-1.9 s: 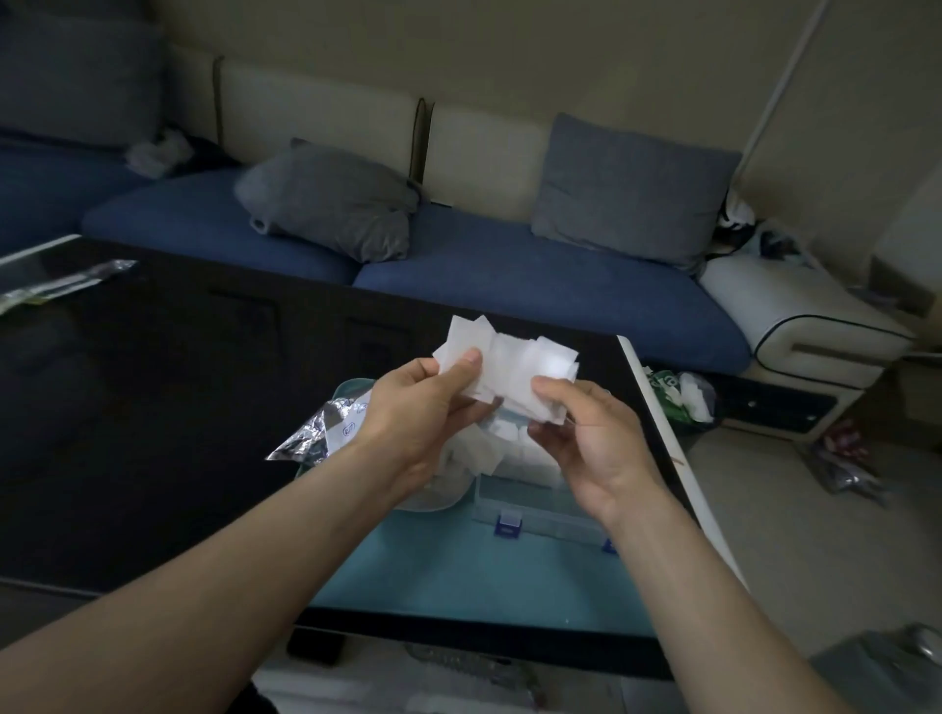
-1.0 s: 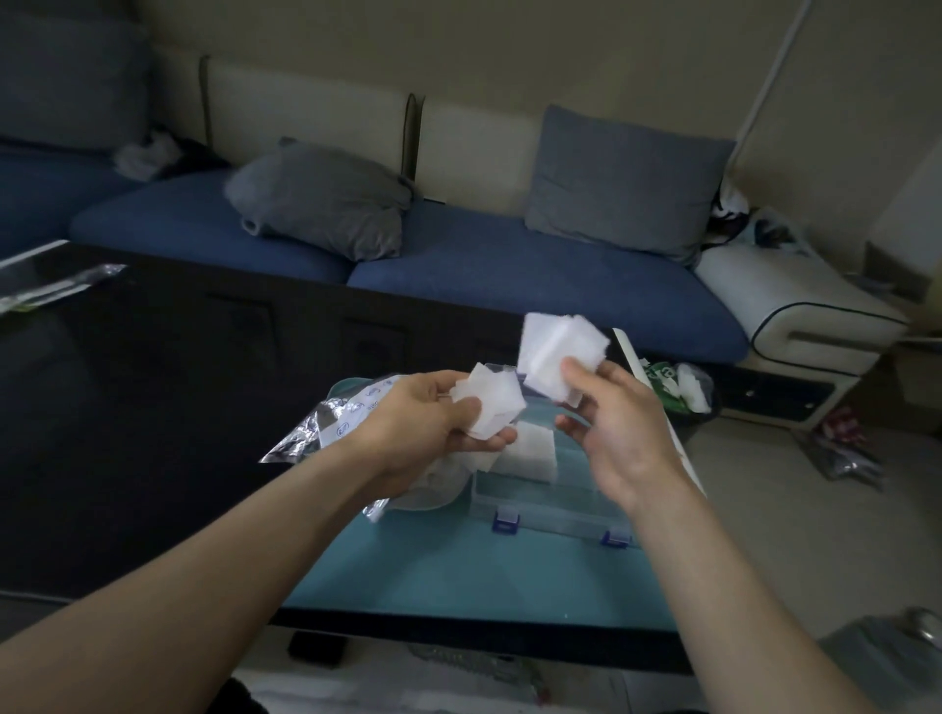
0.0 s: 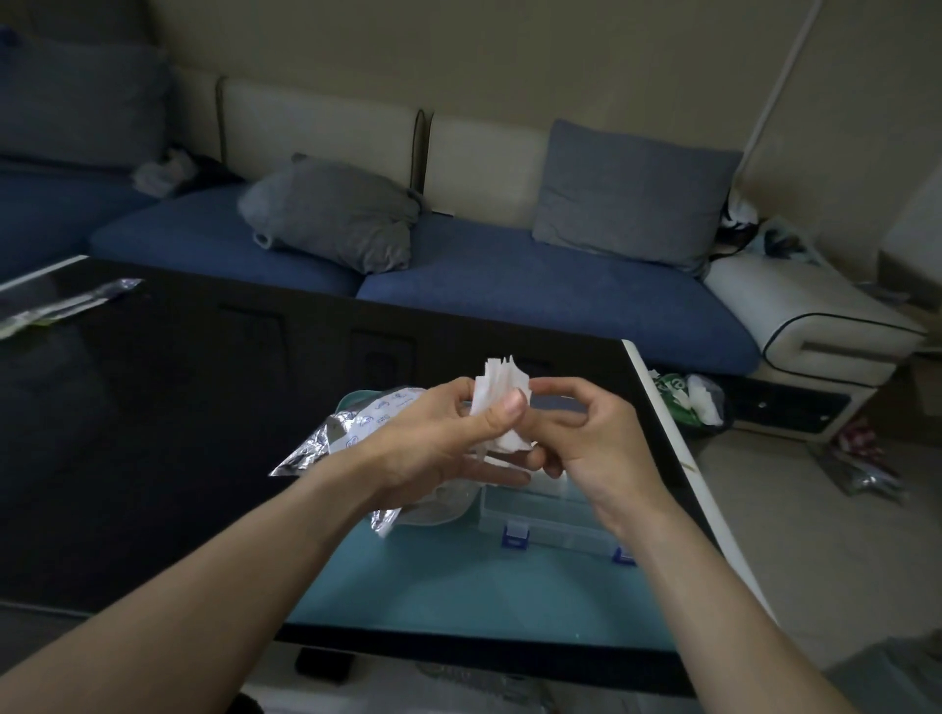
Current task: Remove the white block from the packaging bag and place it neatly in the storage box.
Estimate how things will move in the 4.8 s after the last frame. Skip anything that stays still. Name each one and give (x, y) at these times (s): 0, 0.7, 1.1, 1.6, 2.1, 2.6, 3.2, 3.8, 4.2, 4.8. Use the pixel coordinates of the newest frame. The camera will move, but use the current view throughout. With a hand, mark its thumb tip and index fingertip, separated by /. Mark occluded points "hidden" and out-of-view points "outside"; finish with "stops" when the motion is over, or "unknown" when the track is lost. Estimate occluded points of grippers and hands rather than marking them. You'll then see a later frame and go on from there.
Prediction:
stack of white square pads: (502, 403) (479, 415) (468, 423) (472, 426) (465, 436) (486, 490) (519, 473) (512, 459) (515, 476) (519, 457)
left hand: (540, 399)/(539, 411) (523, 410)/(531, 398) (520, 411)/(528, 412) (508, 405)/(530, 415) (502, 417)/(509, 424) (543, 456)/(566, 507) (530, 489)/(548, 493) (534, 457)/(554, 469) (526, 492)/(530, 522) (525, 433)/(522, 422)
right hand: (508, 405)/(524, 384) (473, 469)/(498, 363) (455, 478)/(478, 376) (465, 488)/(483, 376) (491, 445)/(493, 398) (499, 460)/(498, 448) (533, 422)/(533, 418) (529, 416)/(533, 391) (518, 419)/(516, 431) (540, 423)/(537, 431)

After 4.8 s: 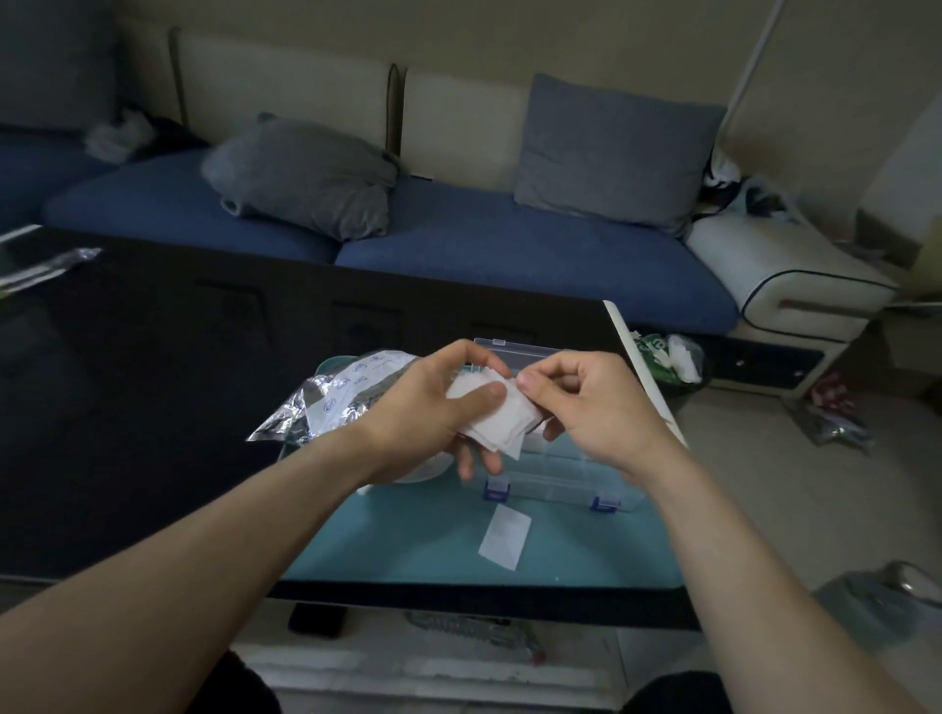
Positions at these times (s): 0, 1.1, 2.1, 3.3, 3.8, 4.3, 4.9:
stack of white square pads: (496, 411) (488, 392) (491, 385) (486, 372) (474, 374) (481, 384) (456, 388)
left hand: (501, 387)/(499, 377) (478, 341)/(502, 371) (479, 356)/(484, 352) (461, 351)/(481, 343) (455, 345)/(463, 342) (465, 358)/(473, 333) (436, 364)/(430, 348)
right hand: (517, 377)/(514, 384) (512, 361)/(512, 370) (513, 371)/(523, 366) (526, 357)/(528, 359) (503, 363)/(503, 365) (491, 381)/(507, 381) (461, 385)/(477, 381)

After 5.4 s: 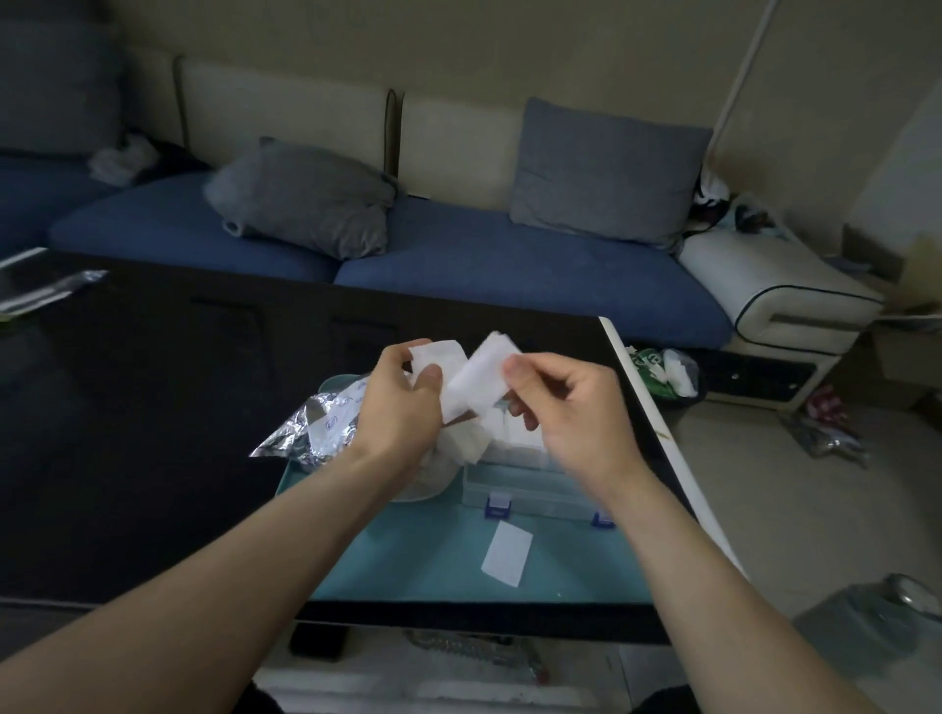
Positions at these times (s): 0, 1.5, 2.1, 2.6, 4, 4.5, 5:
stack of white square pads: (462, 377) (495, 416) (488, 475) (425, 510) (480, 487) (501, 443) (510, 431)
left hand: (427, 360)/(426, 339) (483, 367)/(520, 396) (496, 434)/(535, 477) (477, 483)/(482, 486) (501, 482)/(538, 477) (489, 401)/(495, 418) (485, 380)/(485, 397)
right hand: (505, 365)/(493, 373) (491, 415)/(523, 395) (500, 476)/(493, 451) (481, 609)/(502, 555) (508, 460)/(498, 424) (520, 441)/(525, 415) (495, 442)/(511, 393)

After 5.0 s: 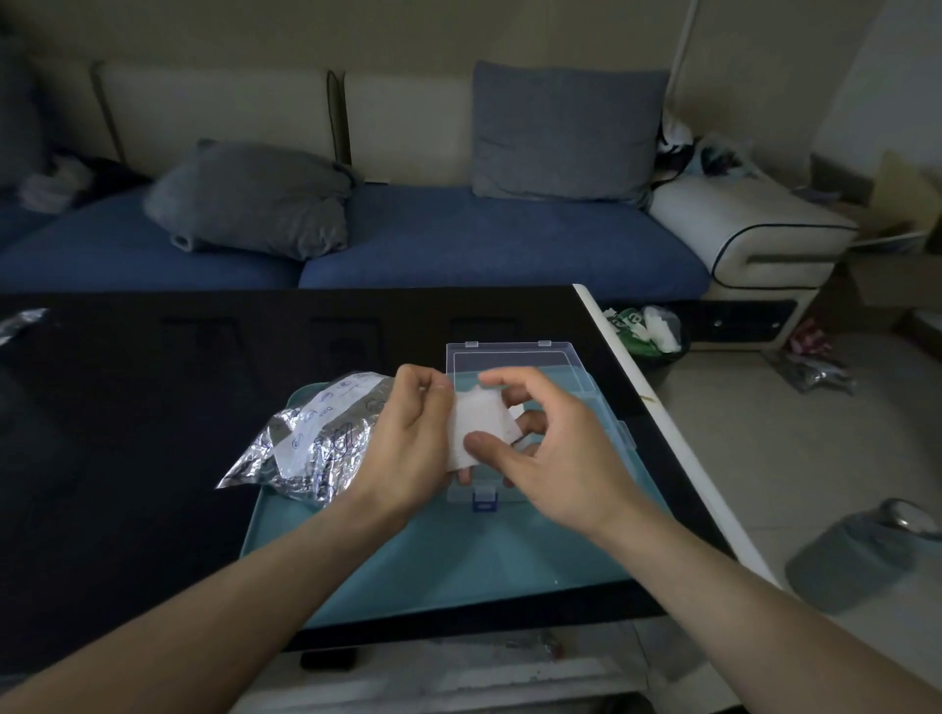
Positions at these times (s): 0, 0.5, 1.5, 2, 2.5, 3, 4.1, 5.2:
stack of white square pads: (480, 425) (488, 438) (477, 441) (499, 468) (479, 468) (475, 458) (491, 440) (490, 464)
left hand: (446, 376)/(449, 394) (452, 391)/(464, 403) (441, 401)/(473, 429) (495, 408)/(550, 442) (521, 464)/(536, 438) (522, 454)/(534, 436) (522, 439)/(536, 440) (528, 511)/(493, 485)
right hand: (465, 440)/(476, 385) (469, 401)/(479, 387) (492, 399)/(492, 413) (480, 445)/(494, 407) (468, 508)/(452, 393) (458, 504)/(454, 421) (451, 486)/(468, 416) (514, 447)/(493, 432)

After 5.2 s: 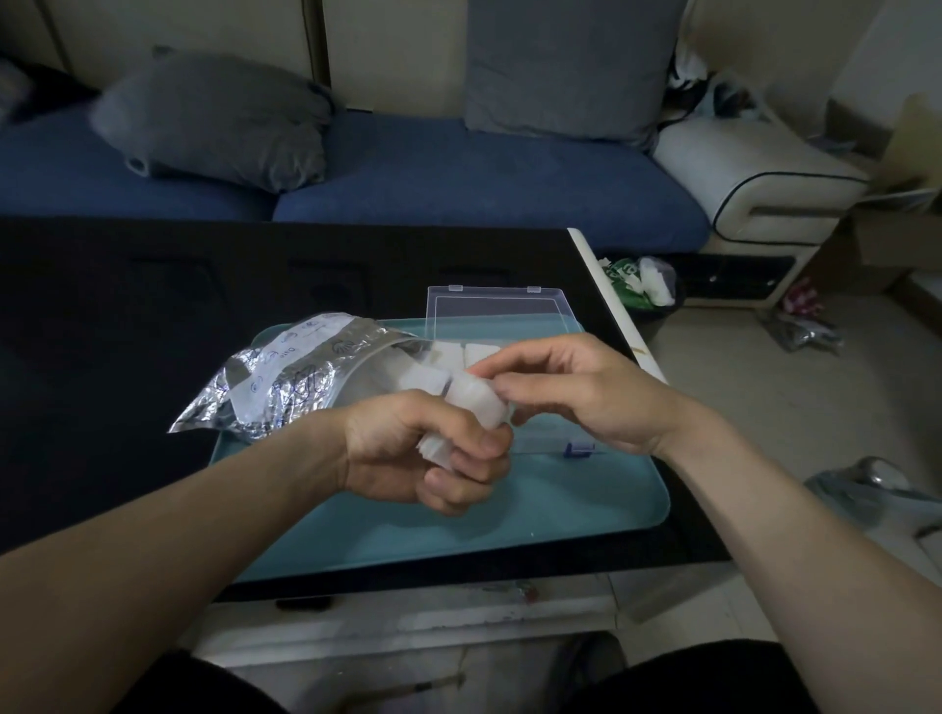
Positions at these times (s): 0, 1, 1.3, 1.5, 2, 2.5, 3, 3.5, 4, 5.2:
stack of white square pads: (467, 414) (471, 398) (476, 405) (546, 318) (528, 364) (521, 375) (510, 372) stops
silver foil packaging bag: (302, 377) (302, 377) (302, 377) (302, 377) (302, 377) (302, 377) (330, 400) (299, 397) (291, 400) (183, 381)
loose bunch of white pads: hidden hidden hidden hidden hidden hidden hidden (357, 395) (353, 403) (398, 357)
left hand: (505, 466)/(468, 437) (514, 371)/(527, 410) (509, 438)/(533, 455) (521, 437)/(522, 450) (477, 432)/(481, 432) (478, 417)/(483, 425) (348, 344)/(340, 345) (309, 324)/(324, 343) (308, 323)/(316, 350) (354, 351)/(366, 324)
right hand: (493, 397)/(470, 379) (487, 364)/(486, 351) (484, 399)/(478, 377) (554, 324)/(546, 303) (535, 355)/(557, 330) (535, 363)/(538, 364) (379, 420)/(378, 361) (390, 390)/(369, 341) (351, 407)/(357, 376) (443, 346)/(447, 347)

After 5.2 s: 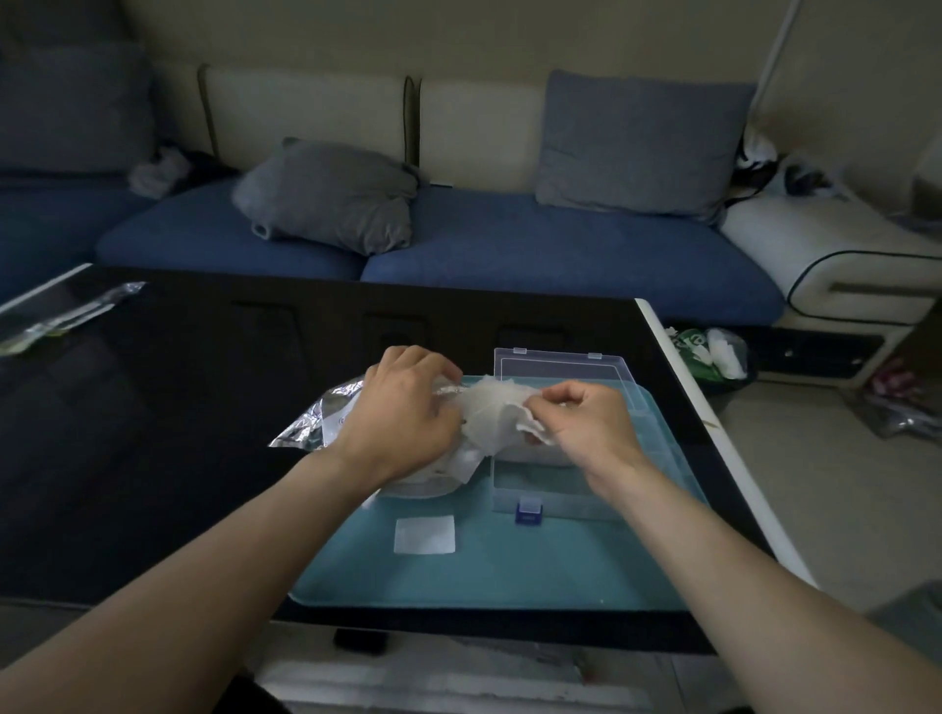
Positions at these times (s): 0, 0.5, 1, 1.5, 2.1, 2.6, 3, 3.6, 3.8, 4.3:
silver foil packaging bag: (336, 420) (369, 420) stops
loose bunch of white pads: (486, 412) (508, 385) (496, 407) (493, 415) (476, 418) (453, 531) (446, 540) stops
small bunch of white pads: (530, 421) (572, 401) (556, 448) (532, 466) (580, 418) (557, 442) (523, 441) (513, 440) (505, 434) (525, 418)
left hand: (451, 404)/(458, 380) (535, 387)/(507, 350) (505, 391)/(491, 400) (496, 396)/(496, 399) (476, 422)/(480, 406) (465, 498)/(454, 464) (519, 413)/(542, 425) (494, 391)/(537, 414) (480, 394)/(512, 409) (515, 415)/(516, 420)
right hand: (524, 405)/(527, 406) (549, 392)/(544, 395) (552, 457)/(558, 428) (515, 466)/(535, 453) (559, 437)/(578, 395) (547, 460)/(560, 433) (517, 433)/(521, 428) (510, 448)/(529, 427) (506, 438)/(524, 427) (536, 401)/(527, 404)

